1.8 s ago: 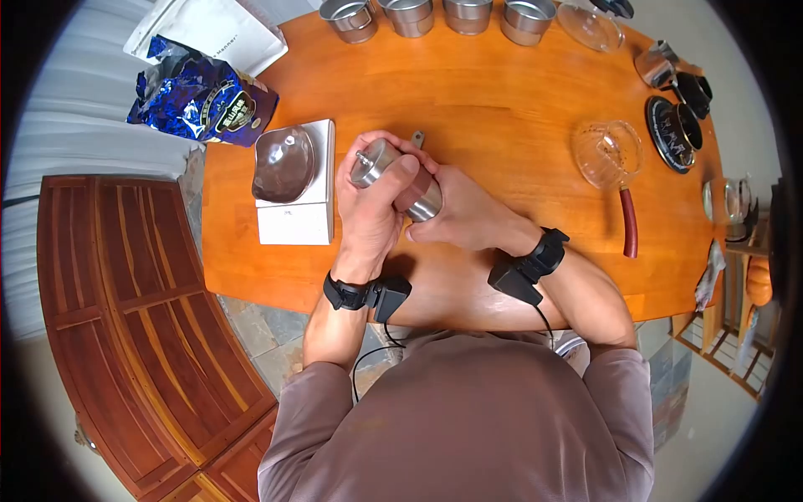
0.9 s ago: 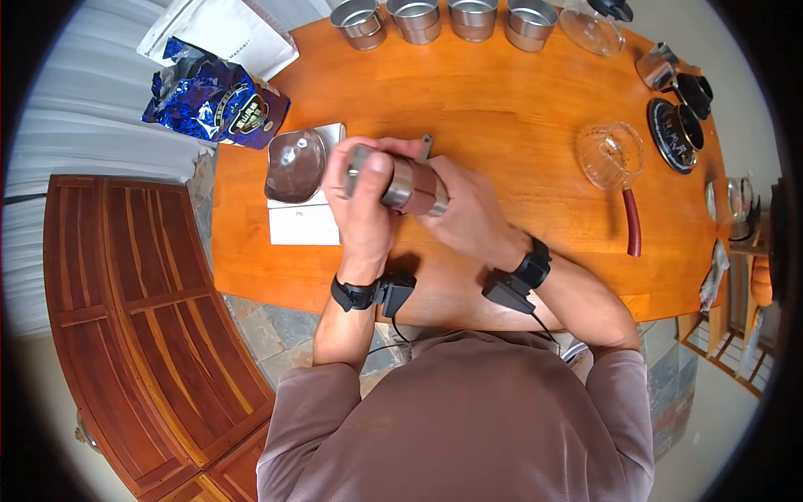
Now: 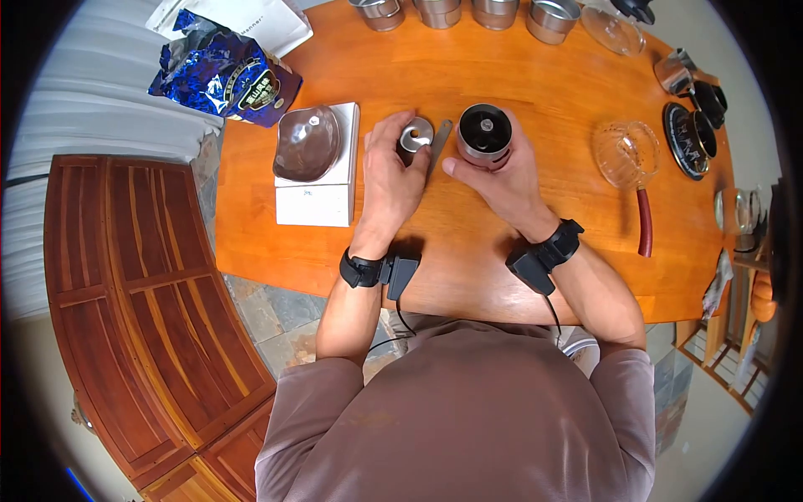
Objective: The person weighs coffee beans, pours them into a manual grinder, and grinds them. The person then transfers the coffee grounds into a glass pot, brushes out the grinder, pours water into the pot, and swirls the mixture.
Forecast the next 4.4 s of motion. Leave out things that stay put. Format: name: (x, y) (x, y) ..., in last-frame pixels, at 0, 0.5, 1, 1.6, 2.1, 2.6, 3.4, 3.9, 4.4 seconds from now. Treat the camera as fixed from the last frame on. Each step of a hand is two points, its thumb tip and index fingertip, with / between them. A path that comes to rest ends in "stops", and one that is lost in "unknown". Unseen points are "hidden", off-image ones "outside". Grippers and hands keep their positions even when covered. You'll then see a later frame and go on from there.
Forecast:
left hand: (423, 143)/(409, 113) (419, 141)/(407, 110) (413, 135)/(419, 128) (420, 434)/(444, 436) (364, 436)/(369, 436) outside/(359, 489) outside (343, 479)/(339, 456) (207, 184)/(214, 187)
right hand: (448, 163)/(466, 119) (446, 164)/(465, 119) (446, 176)/(477, 101) (513, 174)/(526, 85) (545, 144)/(580, 15) unknown

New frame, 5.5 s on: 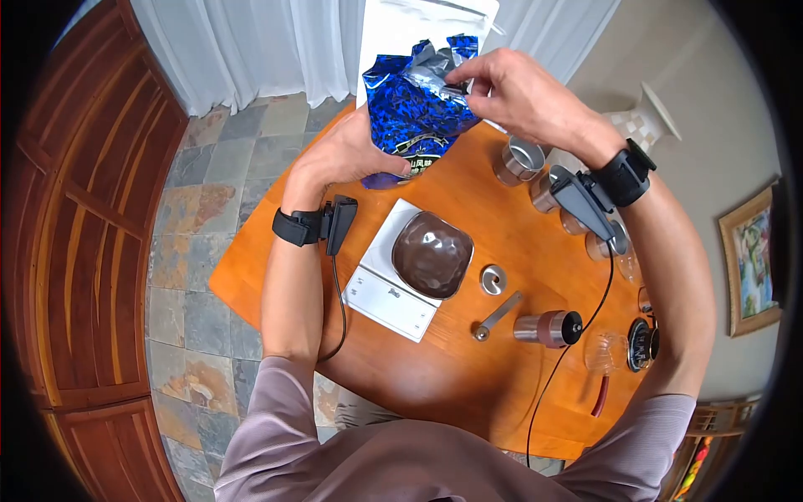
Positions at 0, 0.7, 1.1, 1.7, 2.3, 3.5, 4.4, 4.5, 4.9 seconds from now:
blue foil coffee bean bag: (417, 113) (424, 119) (425, 119) (433, 128) (432, 125) (456, 173) (444, 141) (438, 137) (432, 136)
black coffee scoop: (457, 87) (481, 108) (493, 110) (477, 115) (494, 115) (516, 183) (497, 152) (483, 138) (478, 121)
left hand: (406, 169)/(409, 108) (403, 167)/(415, 124) (407, 173)/(413, 127) (408, 181)/(415, 116) (411, 182)/(424, 130) (421, 203)/(450, 151) (418, 190)/(428, 136) (403, 188)/(413, 141) (396, 174)/(398, 135)
right hand: (473, 95)/(463, 77) (514, 105)/(525, 95) (496, 111)/(510, 111) (474, 130)/(472, 107) (527, 116)/(538, 112) (531, 221)/(527, 204) (497, 154)/(488, 149) (483, 135)/(478, 130) (464, 130)/(473, 116)

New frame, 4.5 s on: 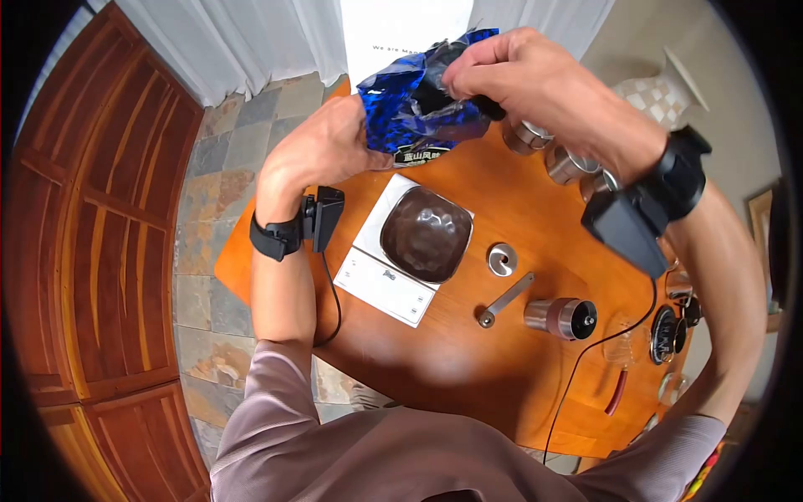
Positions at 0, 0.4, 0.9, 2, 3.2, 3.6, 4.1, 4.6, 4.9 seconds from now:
blue foil coffee bean bag: (420, 103) (415, 103) (416, 99) (405, 97) (405, 93) (404, 92) (412, 115) stops
black coffee scoop: (462, 98) (457, 80) (452, 62) (493, 83) (507, 92) (533, 84) (567, 171) (489, 234) (487, 230)
left hand: (386, 162)/(395, 111) (379, 148)/(379, 105) (383, 152)/(380, 116) (377, 155)/(382, 111) (377, 161)/(387, 107) (375, 161)/(386, 99) (373, 151)/(375, 117) (370, 158)/(370, 123) (369, 171)/(367, 139)
right hand: (458, 94)/(457, 90) (449, 93)/(461, 76) (450, 98)/(446, 98) (527, 113)/(517, 98) (543, 123)/(529, 104) (569, 127)/(556, 108) (594, 214)/(587, 174) (524, 255)/(514, 219) (522, 252)/(512, 215)

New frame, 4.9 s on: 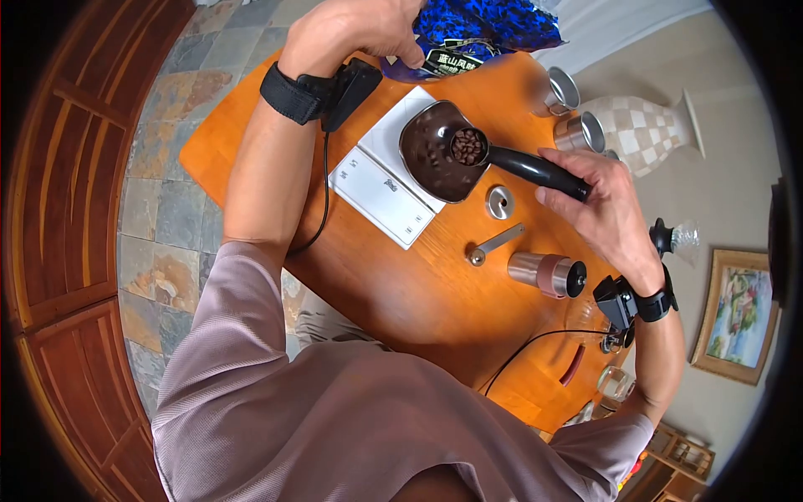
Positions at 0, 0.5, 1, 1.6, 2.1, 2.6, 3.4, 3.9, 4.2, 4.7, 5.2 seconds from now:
blue foil coffee bean bag: (474, 34) (471, 38) (481, 18) (486, 11) (462, 29) hidden hidden hidden hidden hidden hidden
black coffee scoop: (518, 162) (519, 163) (541, 159) (573, 28) hidden hidden hidden hidden hidden hidden hidden
left hand: (409, 69)/(414, 40) (415, 79)/(413, 56) (414, 60)/(416, 32) (403, 61)/(403, 38) (418, 58)/(419, 29) (342, 52)/outside (286, 253)/(214, 145) (316, 263)/(259, 156) (317, 272)/(254, 157) (349, 272)/(303, 156) (354, 273)/(338, 181)
right hand: (550, 193)/(546, 157) (548, 195)/(547, 161) (568, 198)/(567, 159) (566, 39)/(562, 13) unknown

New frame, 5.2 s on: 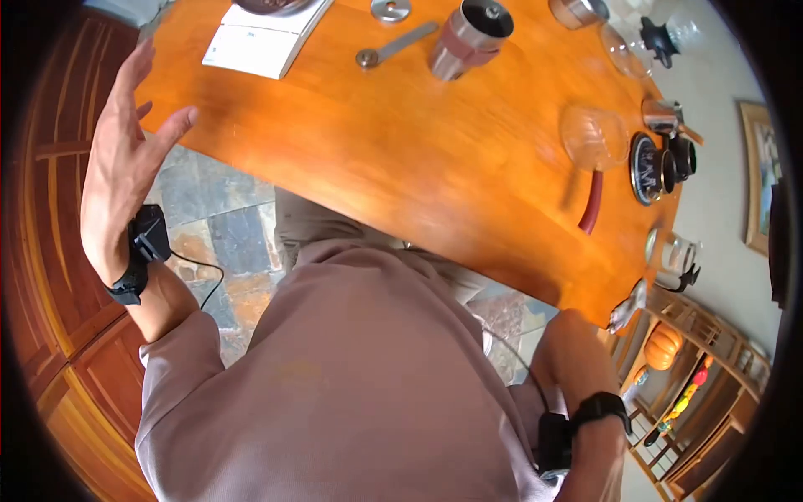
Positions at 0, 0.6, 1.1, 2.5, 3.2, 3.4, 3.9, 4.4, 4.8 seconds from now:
left hand: (185, 100)/(151, 40) (204, 116)/(182, 42) (237, 114)/(223, 39) (350, 81)/(339, 47) (232, 9)/(211, 15) (212, 38)/(208, 42) (219, 33)/(218, 39) (213, 39)/(216, 35) (212, 47)/(217, 34)
right hand: (682, 356)/(674, 341) (649, 269)/(577, 173) (647, 245)/(576, 155) (431, 75)/(488, 29) (442, 80)/(507, 37) (444, 81)/(499, 39) (446, 79)/(493, 41) stops

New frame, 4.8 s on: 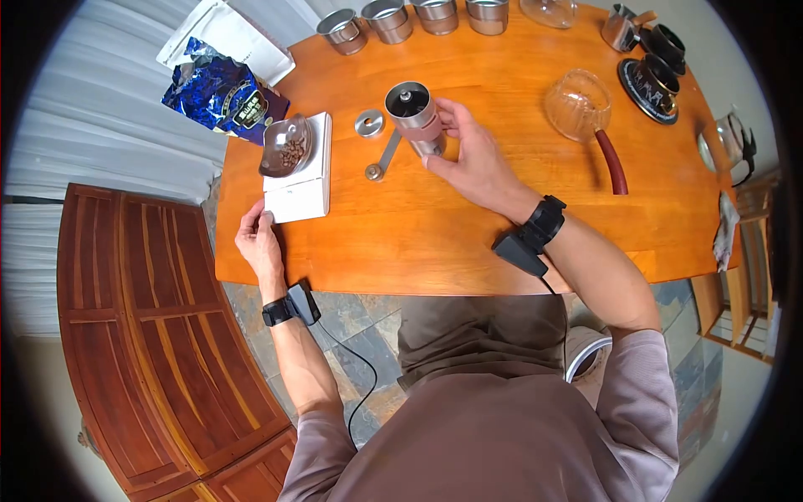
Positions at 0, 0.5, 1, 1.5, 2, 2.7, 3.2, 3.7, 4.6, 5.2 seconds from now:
left hand: (266, 212)/(265, 201) (266, 207)/(266, 202) (264, 207)/(263, 202) (285, 197)/(261, 200) (319, 201)/(262, 202) (310, 190)/(264, 199) (312, 190)/(258, 201) (274, 202)/(246, 211) (261, 205)/(239, 209) (262, 214)/(237, 204)
right hand: (430, 157)/(440, 103) (428, 159)/(432, 106) (427, 157)/(428, 112) (425, 159)/(424, 116) (427, 159)/(427, 115) (427, 157)/(426, 118) stops

